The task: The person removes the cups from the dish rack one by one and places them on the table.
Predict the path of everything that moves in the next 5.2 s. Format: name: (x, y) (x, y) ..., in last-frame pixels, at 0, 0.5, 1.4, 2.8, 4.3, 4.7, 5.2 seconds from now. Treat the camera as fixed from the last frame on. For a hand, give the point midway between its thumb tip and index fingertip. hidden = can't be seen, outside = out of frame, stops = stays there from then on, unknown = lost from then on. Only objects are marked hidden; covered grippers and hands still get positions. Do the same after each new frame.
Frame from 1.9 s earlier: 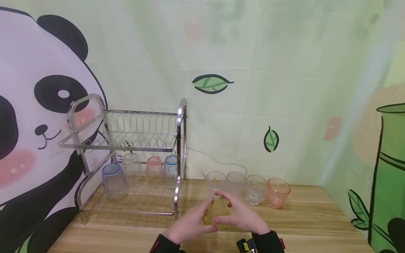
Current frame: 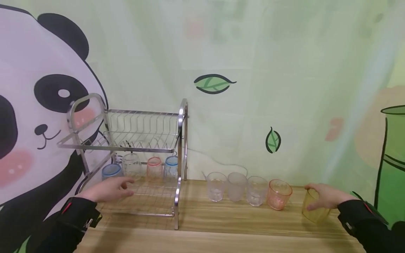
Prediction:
yellow cup: (316, 207) (306, 199) (299, 200) stops
gray-blue cup: (113, 175) (113, 175) (117, 181) (124, 185) (207, 202) (208, 208) (205, 214)
left hand: (138, 183) (133, 174) (123, 168) (128, 174) (195, 195) (202, 199) (204, 207)
right hand: (294, 192) (287, 186) (281, 187) (269, 172) (205, 191) (207, 194) (205, 200)

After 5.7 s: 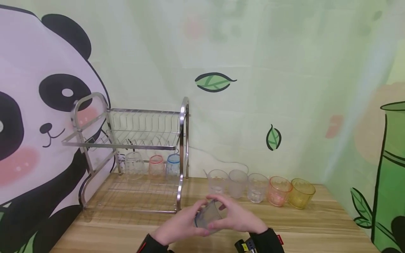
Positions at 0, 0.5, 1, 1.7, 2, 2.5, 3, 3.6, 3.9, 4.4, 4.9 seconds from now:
gray-blue cup: (208, 214) (218, 217) (218, 209) (220, 204) stops
bright blue cup: (173, 167) (173, 167) (173, 167) (173, 167) (173, 168) (175, 166) (175, 166) (172, 168) (158, 177) (137, 175) (171, 180)
left hand: (207, 210) (198, 208) (174, 173) (177, 158) (177, 158) (178, 158) (178, 159) (171, 163) (158, 170) (134, 168) (168, 173)
right hand: (204, 204) (206, 205) (206, 198) (207, 195) (206, 195) (205, 193) (210, 181) (225, 175) (229, 179) (227, 180) (211, 185)

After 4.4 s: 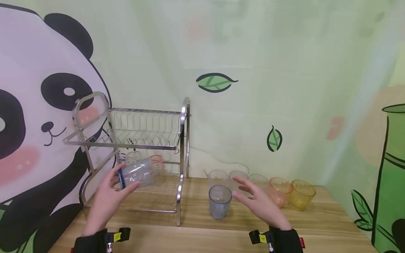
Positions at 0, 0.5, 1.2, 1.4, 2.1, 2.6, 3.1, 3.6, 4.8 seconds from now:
bright blue cup: (137, 174) (171, 180) (209, 198) (210, 203) (234, 217) (243, 210) (242, 206) (243, 205) (244, 202)
left hand: (135, 168) (168, 173) (207, 194) (207, 200) (211, 214) (210, 210) (202, 205) (183, 191) (162, 156)
right hand: (227, 180) (211, 185) (210, 184) (207, 191) (224, 202) (229, 197) (229, 192) (228, 190) (253, 195)

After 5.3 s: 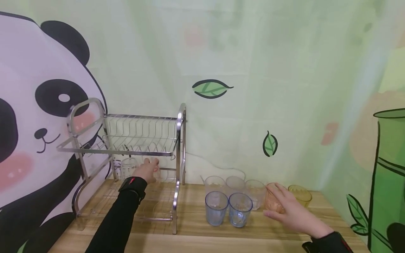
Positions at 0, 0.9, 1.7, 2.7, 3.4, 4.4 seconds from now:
small pink cup: (155, 171) (157, 178) (171, 187) (193, 202) (195, 204) (236, 220)
left hand: (159, 167) (159, 171) (169, 178) (190, 196) (193, 199) (154, 192)
right hand: (258, 193) (257, 187) (214, 197) (190, 192) (192, 191) (224, 212)

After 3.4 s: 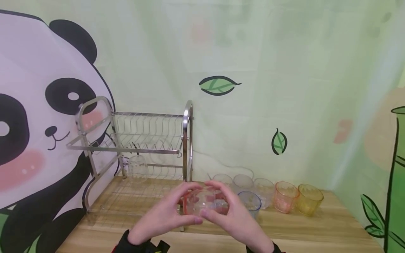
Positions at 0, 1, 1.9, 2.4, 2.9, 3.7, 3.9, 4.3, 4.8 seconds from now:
small pink cup: (204, 203) (246, 220) (273, 212) (268, 211) (267, 212) (270, 213) stops
clear cup: (137, 169) (137, 169) (137, 168) (137, 167) (141, 166) (143, 169) (146, 170) (149, 177) (146, 184)
left hand: (201, 198) (161, 190) (145, 161) (146, 160) (148, 161) (151, 163) (152, 163) (151, 168) (148, 172)
right hand: (200, 190) (232, 211) (257, 203) (254, 201) (253, 201) (255, 179) (250, 181) (238, 185) (227, 191)

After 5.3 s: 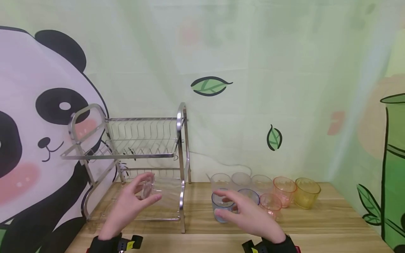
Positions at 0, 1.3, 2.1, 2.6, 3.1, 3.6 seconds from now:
clear cup: (161, 190) (204, 195) (229, 211) (277, 229) (294, 213) (292, 211)
left hand: (161, 179) (196, 190) (214, 208) (216, 224) (216, 222) (214, 222)
right hand: (212, 195) (208, 183) (229, 198) (265, 212) (275, 200) (275, 197)

